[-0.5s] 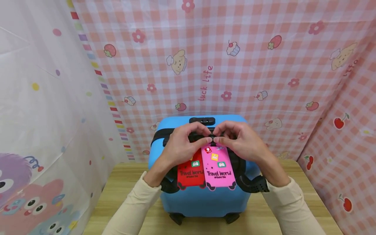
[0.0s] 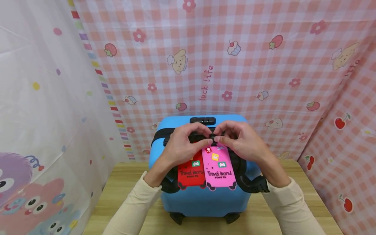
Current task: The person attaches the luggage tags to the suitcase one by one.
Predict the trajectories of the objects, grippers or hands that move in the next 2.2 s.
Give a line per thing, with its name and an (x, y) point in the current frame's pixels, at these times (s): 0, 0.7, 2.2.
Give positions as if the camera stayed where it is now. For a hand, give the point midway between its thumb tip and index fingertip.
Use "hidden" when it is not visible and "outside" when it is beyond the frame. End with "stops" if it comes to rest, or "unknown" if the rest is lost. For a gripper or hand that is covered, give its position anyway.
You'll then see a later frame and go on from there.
left hand: (210, 137) (210, 137) (194, 130)

